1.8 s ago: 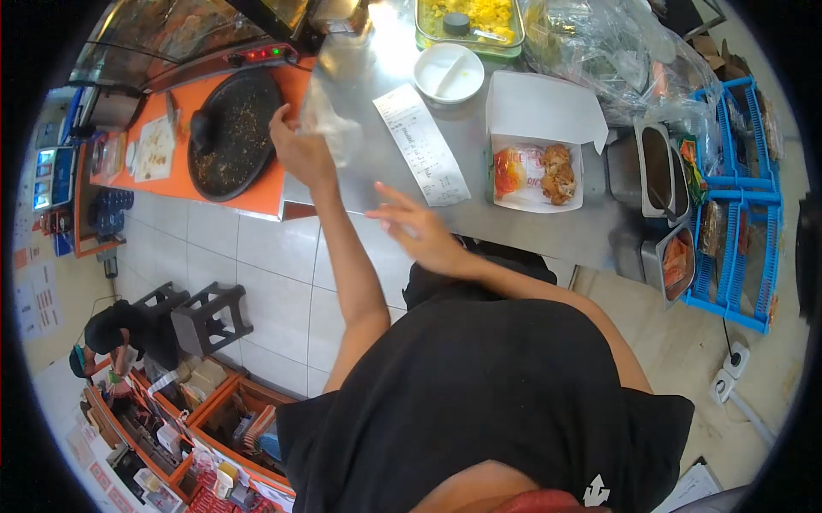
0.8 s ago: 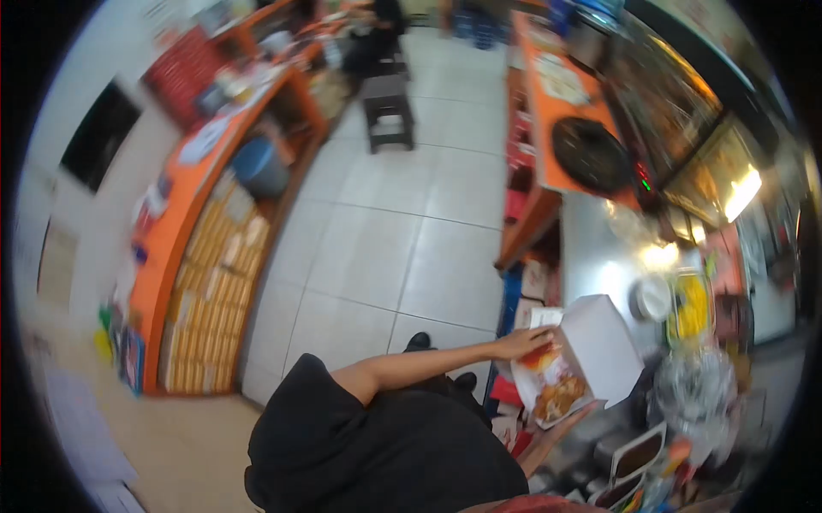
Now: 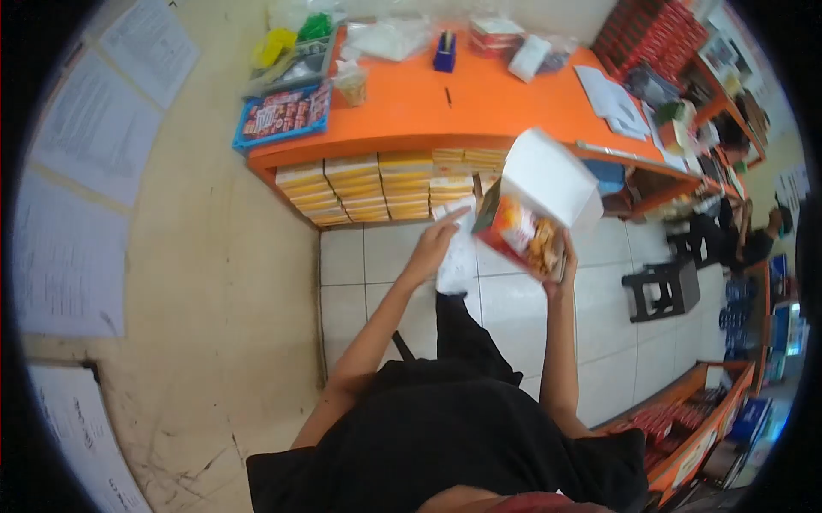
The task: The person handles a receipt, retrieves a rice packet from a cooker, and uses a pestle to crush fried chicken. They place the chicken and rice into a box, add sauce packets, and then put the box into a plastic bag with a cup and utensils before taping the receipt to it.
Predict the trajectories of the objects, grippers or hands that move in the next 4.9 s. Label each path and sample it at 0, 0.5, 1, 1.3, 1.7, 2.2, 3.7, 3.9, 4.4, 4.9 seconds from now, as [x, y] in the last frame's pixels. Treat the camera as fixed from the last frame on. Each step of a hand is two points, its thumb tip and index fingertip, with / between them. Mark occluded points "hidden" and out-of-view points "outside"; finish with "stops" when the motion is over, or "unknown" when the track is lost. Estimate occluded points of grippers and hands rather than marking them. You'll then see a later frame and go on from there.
red takeaway chicken box: [529, 224] [513, 80] [509, 73] [509, 73] [509, 73] [519, 85] stops
long paper receipt: [456, 246] [418, 115] [418, 115] [418, 115] [425, 100] [419, 94] stops
short dark pencil: [448, 96] [448, 96] [430, 95] [422, 95] [452, 115] stops
left hand: [461, 229]/[466, 206] [415, 108]/[405, 95] [418, 115]/[403, 91] [419, 116]/[403, 91] [433, 90]/[417, 76] [497, 68]/[480, 68] [498, 88]/[496, 72] [499, 93]/[495, 78] [501, 102]/[495, 85] [504, 101]/[495, 83]
right hand: [568, 229]/[550, 220] [523, 78]/[530, 82] [431, 81]/[431, 86] [416, 76]/[417, 81] [486, 71]/[490, 74] [547, 74]/[546, 73] [552, 99]/[549, 88] stops

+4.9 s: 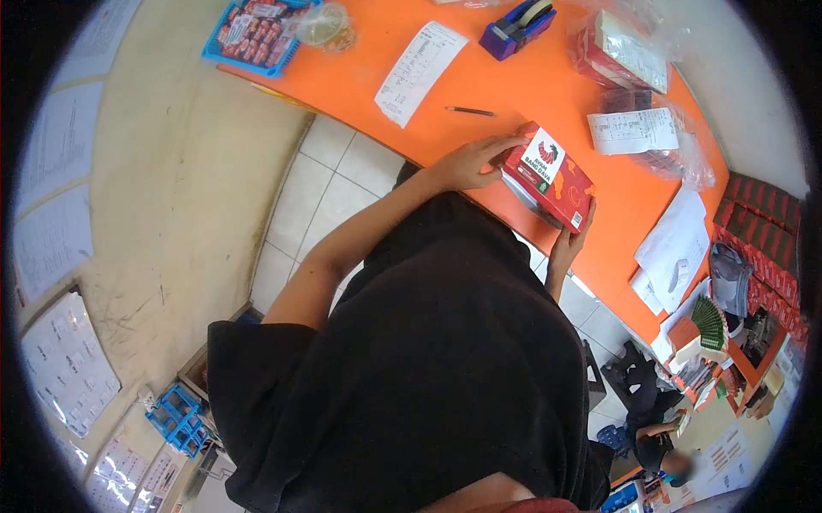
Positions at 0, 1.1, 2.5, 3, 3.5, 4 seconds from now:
red takeaway chicken box: [547, 178] [551, 170] [500, 133] stops
left hand: [508, 171]/[524, 136] [511, 161]/[522, 149] outside outside outside outside
right hand: [573, 211]/[594, 197] [589, 209]/[601, 192] [489, 143]/[507, 133] outside unknown

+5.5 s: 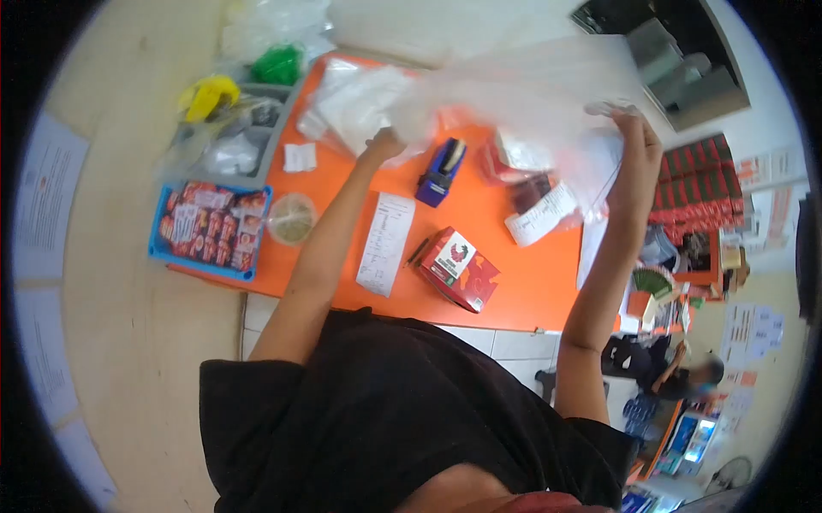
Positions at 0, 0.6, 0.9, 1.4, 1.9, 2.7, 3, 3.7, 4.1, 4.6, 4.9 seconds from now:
red takeaway chicken box: [456, 269] [456, 269] [456, 269] [456, 269] [456, 269] [456, 269] [456, 269] [500, 288] [466, 286] [485, 217] [516, 243]
clear plastic carrier bag: [527, 103] [553, 211] [520, 267] [527, 278] [507, 281] [508, 245] [412, 245] [421, 211] [521, 209] [501, 216] [471, 206]
left hand: [413, 125]/[400, 125] [427, 129]/[492, 162] [485, 193]/[519, 190] [482, 259]/[496, 249] [488, 248]/[485, 246] [466, 241]/[462, 222] [374, 213]/[365, 208] [453, 239]/[459, 218] [541, 260]/[524, 224] [518, 297]/[539, 288] [435, 281]/[449, 274]
right hand: [616, 110]/[599, 113] [619, 269]/[619, 262] [617, 288]/[609, 278] [596, 292]/[587, 282] [602, 297]/[603, 294] [542, 273]/[561, 261] [527, 287]/[540, 249] [529, 272]/[517, 265] [520, 236]/[503, 218] [552, 259]/[558, 234] [586, 270]/[608, 248]

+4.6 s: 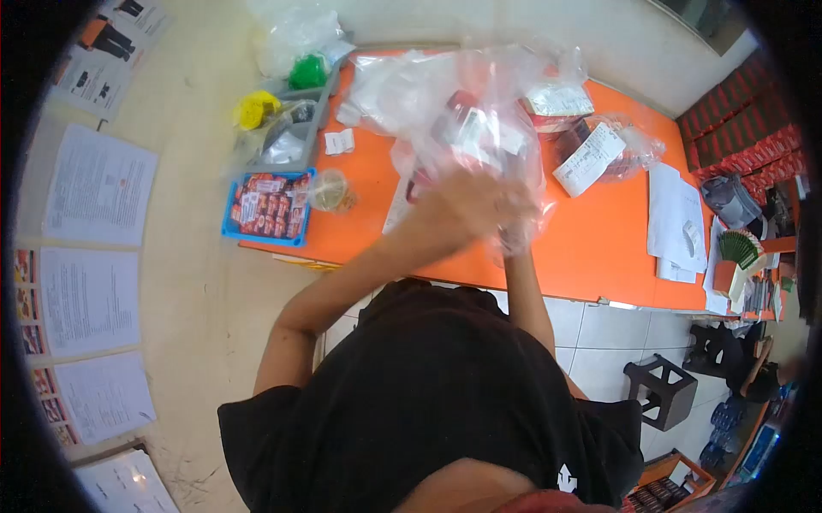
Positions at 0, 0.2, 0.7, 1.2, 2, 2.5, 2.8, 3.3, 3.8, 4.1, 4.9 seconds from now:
red takeaway chicken box: [462, 147] [481, 158] [510, 158] [528, 222] [506, 194] stops
clear plastic carrier bag: [473, 141] [456, 143] [503, 186] [531, 222] [507, 219] [485, 187] stops
plastic pack of black straws: [267, 135] [267, 135] [267, 135] [267, 135] [267, 135] [267, 135] [252, 146] [257, 130] [255, 140] [244, 133] [245, 127]
left hand: [498, 223]/[520, 210] [414, 215]/[417, 203] [482, 289]/[494, 274] [501, 165]/[513, 170] [528, 177]/[541, 159] [343, 101]/[345, 92] [279, 135]/[270, 117] [272, 133]/[260, 115] [280, 137]/[267, 124] [220, 126]/[225, 125] [213, 128]/[227, 120]
right hand: [539, 177]/[546, 150] [570, 177]/[594, 143] [536, 177]/[538, 159] [543, 228]/[558, 205] [484, 268]/[480, 254] [488, 236]/[491, 204] [376, 129]/[379, 113] [257, 124]/[262, 119] [259, 133]/[257, 126] [291, 125]/[293, 119] [256, 125]/[263, 118]

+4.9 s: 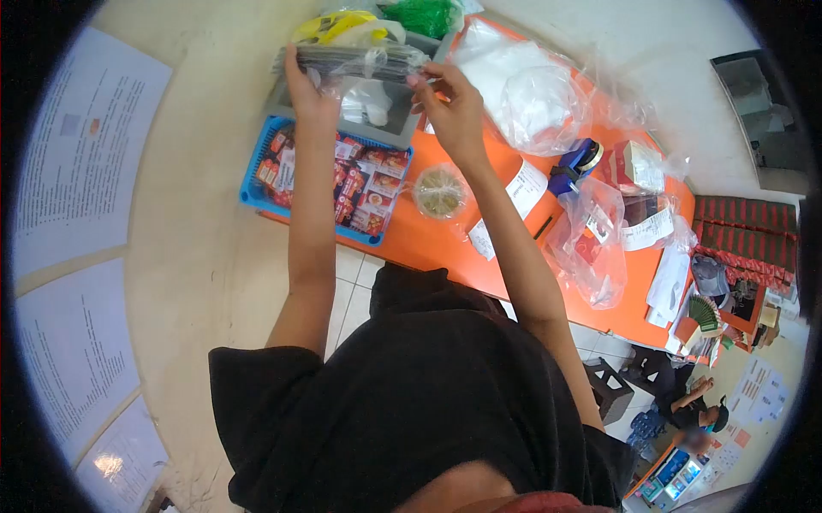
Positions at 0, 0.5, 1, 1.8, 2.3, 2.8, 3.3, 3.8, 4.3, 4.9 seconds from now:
clear plastic carrier bag: [588, 241] [588, 241] [588, 241] [583, 239] [616, 259] [611, 272] [607, 266] [596, 252] stops
plastic pack of black straws: [353, 63] [366, 65] [356, 60] [346, 102] stops
wrapped black straw: hidden hidden [466, 77] [604, 250] [613, 274] hidden hidden hidden hidden hidden
small clear plastic bag: hidden hidden hidden hidden hidden hidden hidden hidden [359, 86] [698, 266]
left hand: [287, 43]/[308, 35] [300, 46]/[315, 37] [321, 59]/[309, 46] [601, 196]/[617, 184] [656, 164]/[649, 174] [656, 271]/[662, 256] [657, 233]/[662, 210] [520, 145]/[513, 132] [365, 42]/[351, 32] [649, 269]/[663, 231]
right hand: [409, 82]/[415, 72] [432, 71]/[433, 64] [459, 74]/[455, 72] [583, 266]/[581, 247] [668, 333]/[672, 323] [588, 227]/[587, 212] [581, 236]/[581, 221] [680, 345]/[681, 336] [681, 339]/[686, 328] [681, 293]/[702, 281]

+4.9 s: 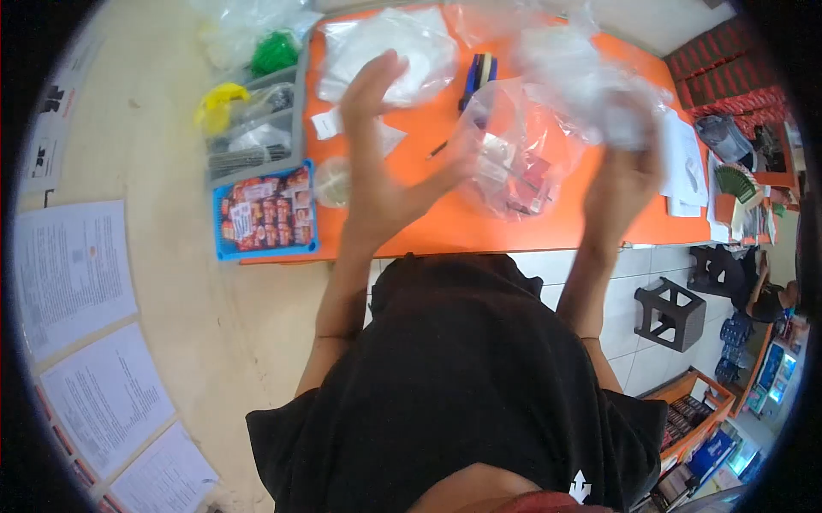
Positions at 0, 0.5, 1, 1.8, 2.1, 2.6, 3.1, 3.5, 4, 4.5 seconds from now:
red takeaway chicken box: [507, 173] [507, 173] [507, 173] [492, 180] [510, 177] [536, 178] [499, 194] [465, 181] [443, 194] hidden
clear plastic carrier bag: [514, 151] [527, 154] [511, 168] [490, 183] [520, 167] [547, 157] [518, 177] [484, 190] [462, 212] [461, 224]
small clear plastic bag: [584, 83] [486, 134] hidden hidden hidden hidden hidden hidden hidden hidden
left hand: [458, 132]/[416, 79] [484, 114]/[487, 112] [420, 156]/[405, 117] [514, 181]/[509, 150] [536, 192]/[534, 158] [566, 116]/[543, 116] [540, 142]/[532, 129] [500, 212]/[497, 204] [471, 208]/[465, 201] [470, 201]/[471, 170]
right hand: [593, 138]/[605, 99] [468, 139]/[462, 127] [638, 183]/[670, 152] [487, 214]/[507, 180] [539, 212]/[552, 190] [507, 171]/[489, 153] [500, 180]/[469, 166] [528, 173]/[511, 171] [277, 159]/[278, 144] [268, 143]/[270, 131]

